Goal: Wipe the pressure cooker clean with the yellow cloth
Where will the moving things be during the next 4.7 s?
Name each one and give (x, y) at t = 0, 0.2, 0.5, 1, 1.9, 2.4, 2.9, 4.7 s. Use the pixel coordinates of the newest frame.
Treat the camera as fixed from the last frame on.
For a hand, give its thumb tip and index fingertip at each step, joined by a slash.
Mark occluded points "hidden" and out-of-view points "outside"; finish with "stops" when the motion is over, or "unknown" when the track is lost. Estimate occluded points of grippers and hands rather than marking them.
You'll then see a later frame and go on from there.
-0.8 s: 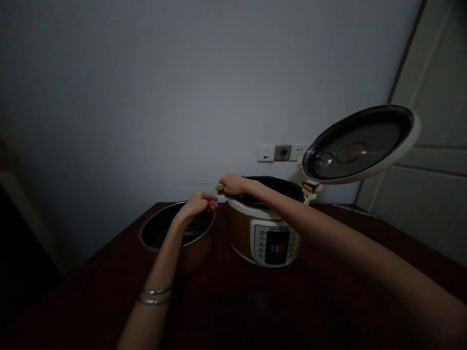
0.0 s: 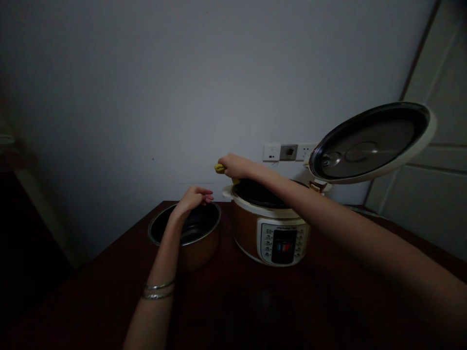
yellow cloth: (219, 168) (221, 180) (219, 184) (221, 201) (358, 224) (334, 208) hidden (303, 180)
left hand: (206, 201)/(215, 195) (208, 199)/(215, 195) (207, 198)/(215, 193) (210, 198)/(216, 193) (229, 181)/(230, 182) (227, 186)/(228, 181) (228, 186)/(229, 181) (227, 185)/(232, 183)
right hand: (227, 173)/(223, 173) (224, 184)/(224, 182) (222, 188)/(223, 190) (228, 202)/(224, 205) (363, 215)/(355, 212) (335, 200)/(333, 200) unknown

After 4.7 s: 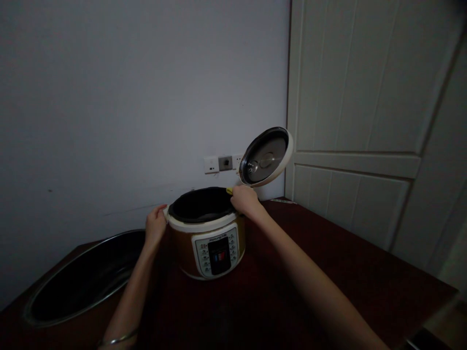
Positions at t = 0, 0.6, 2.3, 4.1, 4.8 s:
yellow cloth: (230, 192) (264, 220) (254, 206) (250, 203) (246, 200)
left hand: (162, 210)/(168, 206) (161, 209)/(164, 204) (166, 210)/(164, 219) (163, 213)/(159, 224) (160, 218)/(154, 230)
right hand: (236, 196)/(234, 195) (266, 212)/(262, 210) (254, 202)/(254, 199) (249, 199)/(248, 196) (244, 197)/(242, 194)

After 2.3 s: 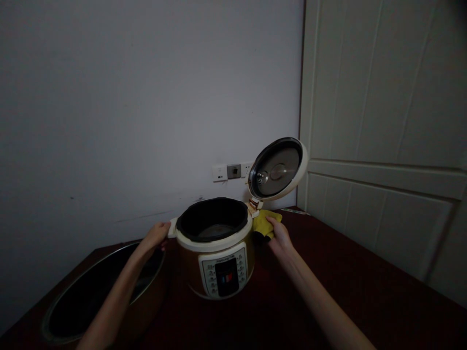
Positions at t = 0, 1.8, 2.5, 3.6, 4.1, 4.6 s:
yellow cloth: (265, 223) (260, 218) (255, 214) (249, 208) (247, 206) (244, 204)
orange and white pressure cooker: (217, 247) (210, 250) (207, 253) (204, 256) (206, 257) (207, 258)
left hand: (175, 223)/(173, 234) (171, 227)/(167, 240) (168, 234)/(163, 247) (166, 246)/(165, 256) (170, 253)/(175, 259) (176, 257)/(180, 261)
right hand: (265, 218)/(264, 215) (259, 213)/(258, 210) (254, 210)/(252, 207) (246, 206)/(244, 202) (244, 205)/(240, 202) (242, 203)/(237, 202)

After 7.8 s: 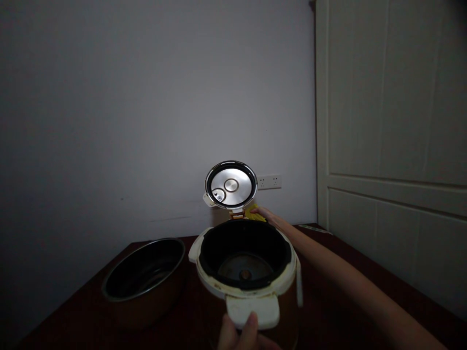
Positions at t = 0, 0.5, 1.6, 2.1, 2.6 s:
yellow cloth: (254, 214) hidden (306, 252) (310, 314) (309, 264)

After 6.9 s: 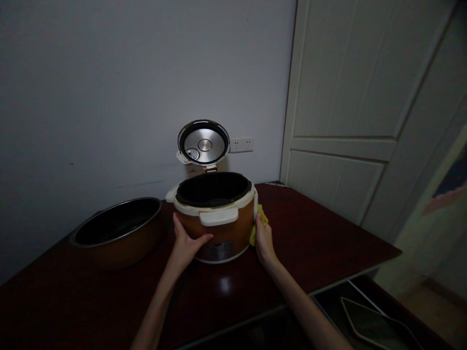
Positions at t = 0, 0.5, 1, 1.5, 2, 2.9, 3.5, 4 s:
yellow cloth: (258, 222) (228, 260) (276, 212) (244, 231) (273, 242) (242, 263) (227, 273) (180, 226)
right hand: (258, 213)/(257, 204) (225, 267)/(226, 245) (289, 214)/(283, 205) (234, 242)/(240, 220) (286, 234)/(274, 233) (240, 271)/(234, 254) (258, 265)/(227, 252) (253, 261)/(245, 257)

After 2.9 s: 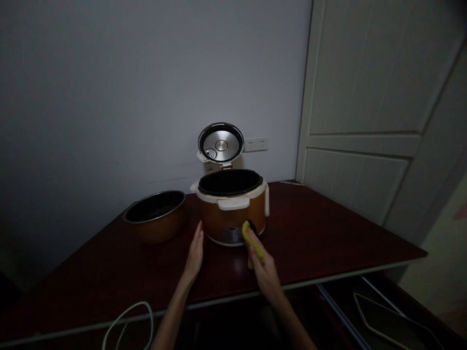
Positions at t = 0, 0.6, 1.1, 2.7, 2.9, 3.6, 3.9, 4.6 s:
yellow cloth: (252, 243) (239, 247) (202, 210) (204, 222) (206, 217) (212, 213) (214, 212) (218, 235)
left hand: (201, 231)/(202, 222) (234, 262)/(239, 243) (194, 208)/(194, 201) (198, 214)/(201, 209) (204, 217)/(199, 212) unknown
right hand: (251, 248)/(246, 236) (265, 241)/(240, 232) (262, 242)/(255, 241) (256, 248)/(252, 242) stops

